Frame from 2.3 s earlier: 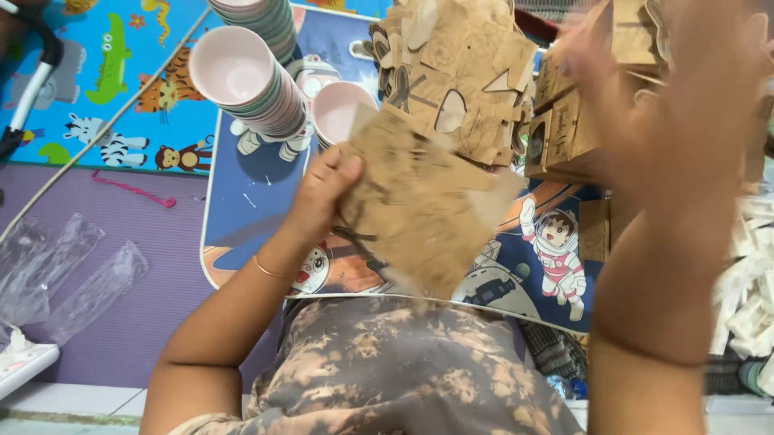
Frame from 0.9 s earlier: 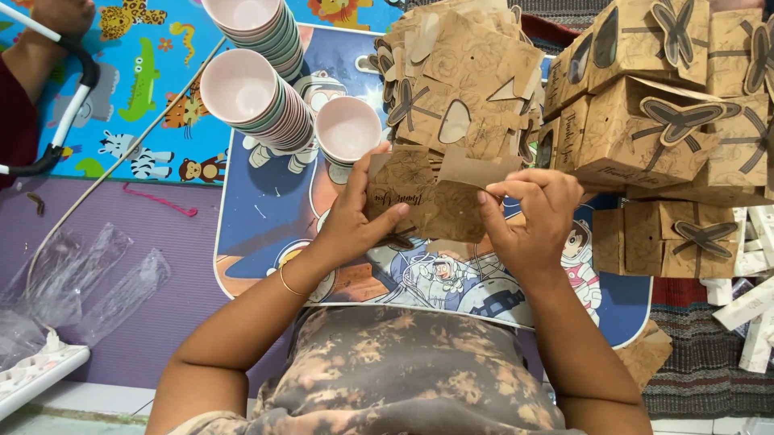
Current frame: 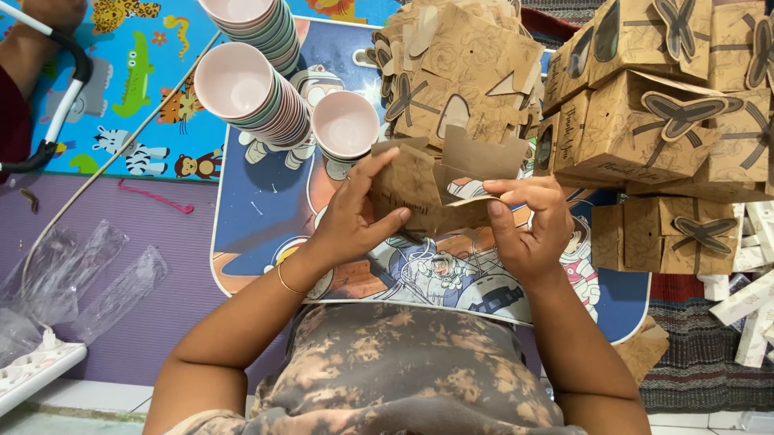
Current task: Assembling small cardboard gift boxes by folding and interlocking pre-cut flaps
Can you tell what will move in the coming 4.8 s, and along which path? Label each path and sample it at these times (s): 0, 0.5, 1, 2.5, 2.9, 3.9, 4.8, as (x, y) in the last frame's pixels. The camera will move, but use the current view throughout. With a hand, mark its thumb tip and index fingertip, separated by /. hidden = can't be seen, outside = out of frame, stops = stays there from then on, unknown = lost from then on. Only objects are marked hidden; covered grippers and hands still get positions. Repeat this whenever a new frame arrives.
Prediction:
brown cardboard gift box with window and bow: (445, 188) (444, 195) (455, 221) (437, 217) (425, 280) (425, 222) (416, 236)
left hand: (405, 215)/(395, 152) (402, 226)/(394, 186) (412, 243)/(430, 191) (373, 204)/(384, 196) (396, 235)/(418, 234) (390, 176)/(403, 213) (387, 186)/(402, 170)
right hand: (490, 199)/(503, 200) (492, 201)/(505, 200) (485, 199)/(496, 200) (566, 239)/(559, 218) (464, 224)/(418, 208) (491, 182)/(462, 176) (451, 209)/(455, 204)

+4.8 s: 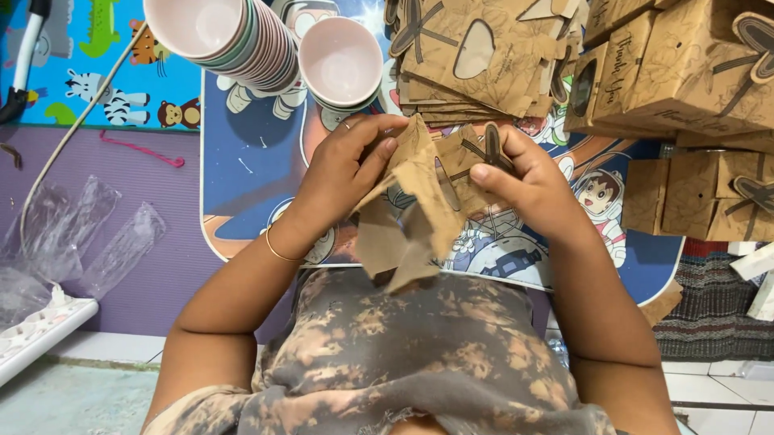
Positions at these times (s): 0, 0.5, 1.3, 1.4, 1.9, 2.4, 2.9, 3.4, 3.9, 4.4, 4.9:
brown cardboard gift box with window and bow: (426, 199) (429, 195) (423, 195) (416, 195) (425, 194) (434, 182) (430, 180) (444, 181) (440, 195) (437, 194) (433, 195)
left hand: (392, 140)/(409, 120) (390, 143)/(406, 121) (389, 150)/(412, 116) (396, 157)/(411, 115) (393, 142)/(405, 113) (385, 158)/(400, 136) (387, 161)/(403, 143) (400, 161)/(408, 149) (402, 163)/(411, 156) (409, 201)/(429, 139) (413, 253)/(434, 142)
right hand: (467, 167)/(472, 160) (477, 156)/(481, 151) (475, 183)/(479, 194) (467, 194)/(468, 203) (437, 232)/(442, 185) (480, 188)/(484, 184) (470, 200)/(487, 188) (521, 135)/(532, 132) (461, 188)/(465, 167) (472, 162)/(476, 152) (523, 209)/(520, 190)

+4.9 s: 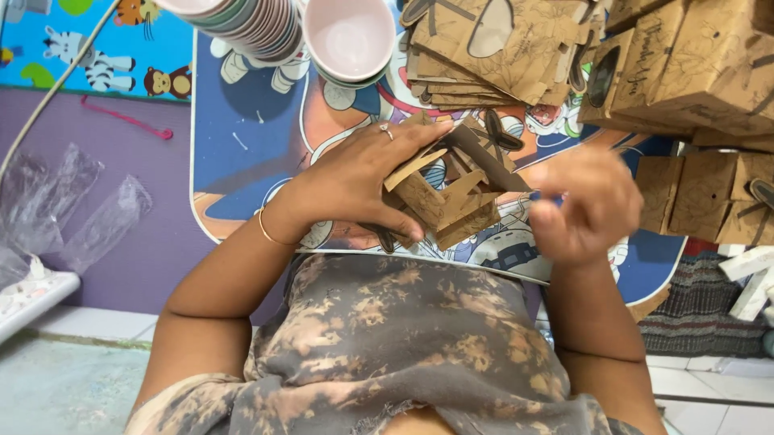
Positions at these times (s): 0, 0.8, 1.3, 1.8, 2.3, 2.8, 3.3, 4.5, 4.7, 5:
brown cardboard gift box with window and bow: (445, 184) (447, 170) (461, 176) (459, 175) (461, 176) (460, 175) (458, 176) (451, 176) stops
left hand: (420, 243)/(449, 127) (422, 216)/(446, 123) (425, 220)/(450, 127) (429, 218)/(451, 133) (428, 214)/(451, 135) (428, 214)/(451, 136) (428, 226)/(450, 134) (390, 203)/(443, 150) (396, 228)/(441, 150) (422, 201)/(445, 147)
right hand: (544, 204)/(539, 183) (459, 178)/(466, 151) (472, 212)/(479, 204) (446, 218)/(447, 198) (461, 213)/(457, 207) (463, 210)/(463, 207) (453, 224)/(446, 196) (426, 223)/(423, 211) (429, 219)/(426, 204) (426, 235)/(424, 221)

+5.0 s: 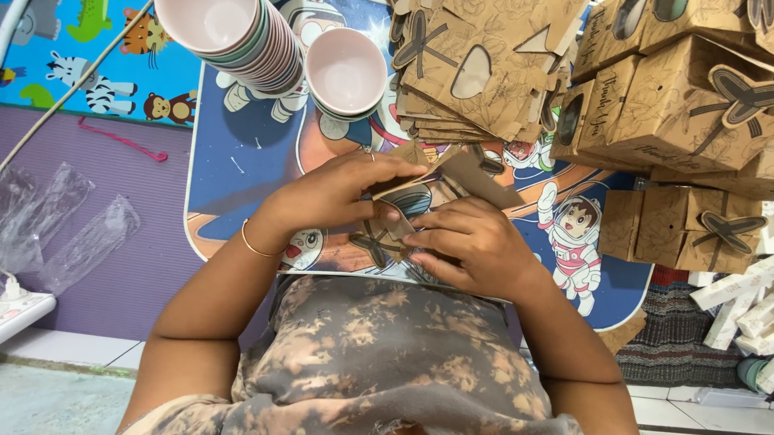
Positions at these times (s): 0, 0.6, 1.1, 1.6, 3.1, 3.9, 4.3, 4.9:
brown cardboard gift box with window and bow: (431, 203) (436, 204) (431, 205) (424, 213) (417, 225) (419, 229) (436, 218) (438, 215)
left hand: (407, 223)/(428, 175) (416, 221)/(430, 160) (402, 166)/(384, 188) (400, 165)/(380, 144) (403, 187)/(403, 177) (407, 201)/(394, 200) (422, 216)/(424, 169) (415, 261)/(430, 150)
right hand: (410, 256)/(408, 243) (458, 215)/(457, 204) (461, 189)/(471, 179) (458, 194)/(459, 192) (433, 201)/(428, 192) (430, 205)/(431, 201) (462, 184)/(462, 179) (457, 179)/(460, 179)

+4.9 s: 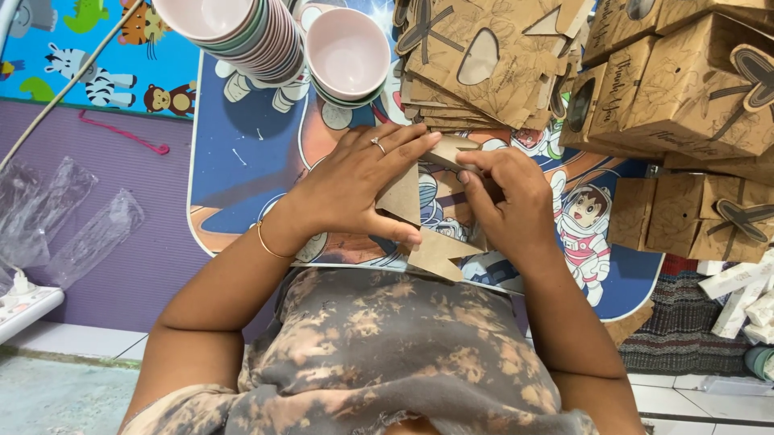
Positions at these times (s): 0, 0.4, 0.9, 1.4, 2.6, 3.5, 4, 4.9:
left hand: (419, 253)/(435, 139) (416, 253)/(435, 140) (417, 253)/(434, 141) (418, 251)/(434, 141) (411, 189)/(422, 137) (391, 184)/(418, 134) (391, 187)/(422, 140) (392, 191)/(423, 148)
right hand: (462, 168)/(465, 168) (465, 171)/(458, 155) (466, 173)/(460, 152) (464, 174)/(459, 153) (469, 174)/(479, 148) (546, 140)/(545, 129) (481, 168)/(479, 158) (482, 166)/(473, 158)

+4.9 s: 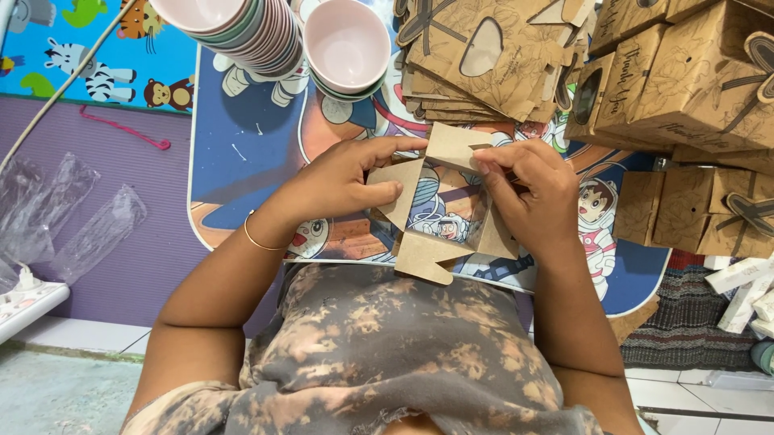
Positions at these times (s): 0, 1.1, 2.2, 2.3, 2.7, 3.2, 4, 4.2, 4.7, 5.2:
right hand: (484, 160)/(476, 151) (486, 161)/(477, 154) (501, 161)/(496, 154) (504, 163)/(500, 152) (517, 158)/(508, 148) (519, 157)/(506, 149) (516, 158)/(501, 150) (517, 158)/(502, 150) (537, 162)/(502, 163) (496, 200)/(487, 177)

